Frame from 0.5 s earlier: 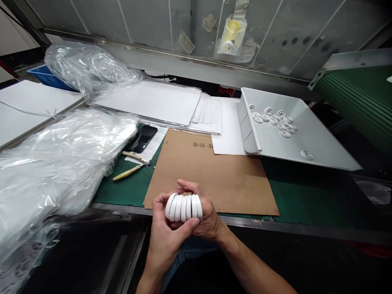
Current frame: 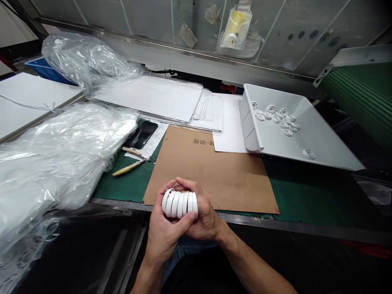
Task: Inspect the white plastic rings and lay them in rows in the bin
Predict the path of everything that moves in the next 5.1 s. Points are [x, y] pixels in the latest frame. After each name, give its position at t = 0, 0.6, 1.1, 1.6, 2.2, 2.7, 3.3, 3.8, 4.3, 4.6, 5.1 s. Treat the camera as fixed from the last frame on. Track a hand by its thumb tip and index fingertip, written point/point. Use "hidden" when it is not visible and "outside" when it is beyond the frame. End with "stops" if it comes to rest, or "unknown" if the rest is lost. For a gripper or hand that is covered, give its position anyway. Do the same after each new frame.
stack of white plastic rings: [181, 204] [171, 205] [173, 203] [181, 195] [180, 207] [187, 208] [188, 211] [192, 212] [200, 205] [197, 204] [188, 213]
white plastic ring: [195, 204] [186, 202] [188, 200] [282, 179] [285, 197] stops
white plastic ring: [167, 202] [155, 205] [159, 203] [173, 192] [170, 206] [173, 207] [175, 211] [176, 212] [175, 215] [176, 220] [170, 222]
white plastic ring: [170, 203] [160, 206] [164, 204] [176, 194] [174, 207] [178, 208] [179, 211] [182, 211] [191, 205] [188, 205] [180, 214]
white plastic ring: [175, 204] [166, 205] [169, 204] [180, 196] [178, 208] [183, 207] [183, 211] [187, 211] [196, 205] [193, 204] [185, 213]
left hand: [195, 209]/[175, 183] [185, 207]/[163, 185] [186, 205]/[166, 185] [195, 197]/[180, 181] [196, 209]/[178, 189] [172, 210]/[173, 193] [175, 215]/[180, 207] [179, 219]/[179, 204] [177, 221]/[168, 211] [174, 227]/[172, 218] [178, 231]/[164, 213]
right hand: [173, 227]/[179, 184] [189, 204]/[187, 211] [188, 203]/[188, 207] [294, 175]/[292, 183] [180, 231]/[184, 212] [172, 228]/[175, 205] [173, 233]/[178, 202] [175, 233]/[181, 203] [181, 221]/[186, 201] [183, 218]/[184, 203] [177, 220]/[174, 214]

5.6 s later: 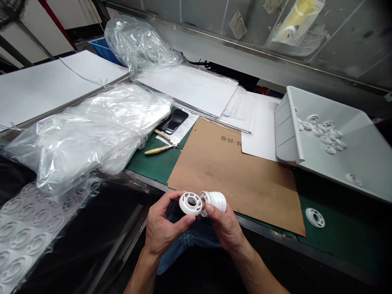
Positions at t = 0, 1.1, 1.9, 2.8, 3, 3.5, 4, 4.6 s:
stack of white plastic rings: [214, 203] [204, 208] [181, 214] [176, 213] [174, 215] [160, 220] [160, 231] [164, 236]
white plastic ring: [190, 203] [171, 222] [155, 245] [127, 254] [129, 253] [136, 248] stops
white plastic ring: [205, 203] [194, 208] [171, 217] [167, 214] [165, 217] [150, 225] [149, 237] [153, 239]
white plastic ring: [210, 203] [199, 207] [176, 216] [171, 213] [170, 215] [155, 222] [155, 234] [159, 237]
left hand: [194, 215]/[186, 196] [172, 229]/[164, 215] [150, 247]/[148, 241] [134, 256]/[111, 251] [136, 254]/[114, 249] [138, 248]/[131, 243] [142, 252]/[131, 235] [139, 249]/[135, 230]
right hand: [205, 206]/[199, 203] [193, 218]/[192, 211] [154, 235]/[165, 212] [153, 227]/[164, 215] [152, 232]/[161, 216] [131, 243]/[143, 228] [138, 259]/[137, 248] [140, 260]/[143, 235]

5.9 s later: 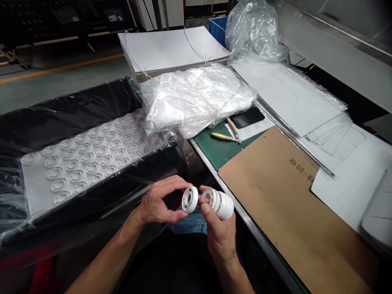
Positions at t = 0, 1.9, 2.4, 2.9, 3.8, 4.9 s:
stack of white plastic rings: [218, 203] hidden hidden [229, 199] [232, 201] [215, 204]
white plastic ring: [190, 199] hidden hidden hidden [49, 165] [49, 165]
white plastic ring: [209, 199] hidden hidden [219, 195] [203, 194] [195, 189]
white plastic ring: [214, 201] hidden hidden [224, 197] [224, 196] [208, 201]
left hand: [190, 214]/[194, 190] [33, 175]/[24, 172] unknown

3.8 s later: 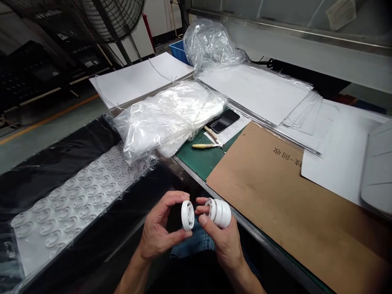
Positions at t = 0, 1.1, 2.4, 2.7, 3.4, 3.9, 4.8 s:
stack of white plastic rings: [219, 213] [204, 221] [206, 218] [206, 217] [204, 222] [204, 219] [206, 216]
white plastic ring: [187, 215] [182, 211] [180, 220] [180, 221] [177, 219] [177, 218] [184, 225]
white plastic ring: [211, 210] [196, 220] [200, 216] [199, 216] [196, 221] [197, 217] [198, 216]
left hand: [193, 232]/[188, 202] [184, 221]/[182, 206] [180, 225]/[177, 210] [180, 224]/[176, 213] [182, 231]/[176, 209] [178, 224]/[174, 208] [185, 231]/[182, 215]
right hand: [198, 218]/[196, 211] [185, 232]/[182, 226] [188, 223]/[185, 217] [187, 223]/[185, 219] [183, 234]/[180, 229] [184, 228]/[182, 227] [188, 216]/[188, 211]

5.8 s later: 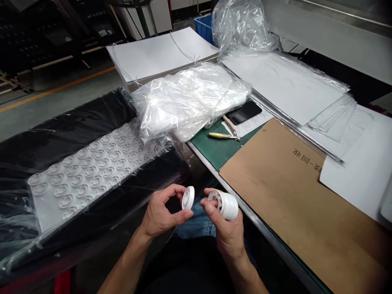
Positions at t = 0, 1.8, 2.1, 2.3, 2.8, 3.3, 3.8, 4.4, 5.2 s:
stack of white plastic rings: [224, 205] hidden hidden hidden [252, 180] [241, 180] [235, 179] [233, 182] [236, 180]
white plastic ring: [216, 202] hidden hidden hidden [229, 180] [218, 183] [211, 185] [203, 176] [205, 177]
left hand: [193, 209]/[187, 196] [87, 193]/[88, 182] unknown

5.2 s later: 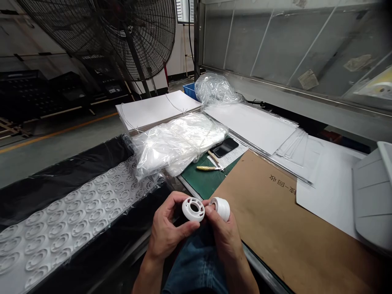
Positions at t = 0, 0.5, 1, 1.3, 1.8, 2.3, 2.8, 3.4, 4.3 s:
white plastic ring: [194, 209] [198, 216] [196, 214] [195, 211] [196, 217] [198, 217] [201, 216] [196, 217] [1, 263]
left hand: [201, 224]/[193, 204] [200, 224]/[195, 205] [197, 221]/[192, 202] [194, 218]/[192, 201] [202, 231]/[196, 207] [199, 224]/[196, 206] [202, 227]/[200, 206] [203, 230]/[197, 217] [14, 270]/[0, 263]
right hand: [206, 207]/[203, 213] [206, 206]/[204, 206] [210, 211]/[208, 217] [206, 214]/[204, 216] [208, 215]/[201, 215] [208, 214]/[208, 223] [211, 203]/[209, 210] [210, 205]/[207, 211] [202, 217]/[207, 218]

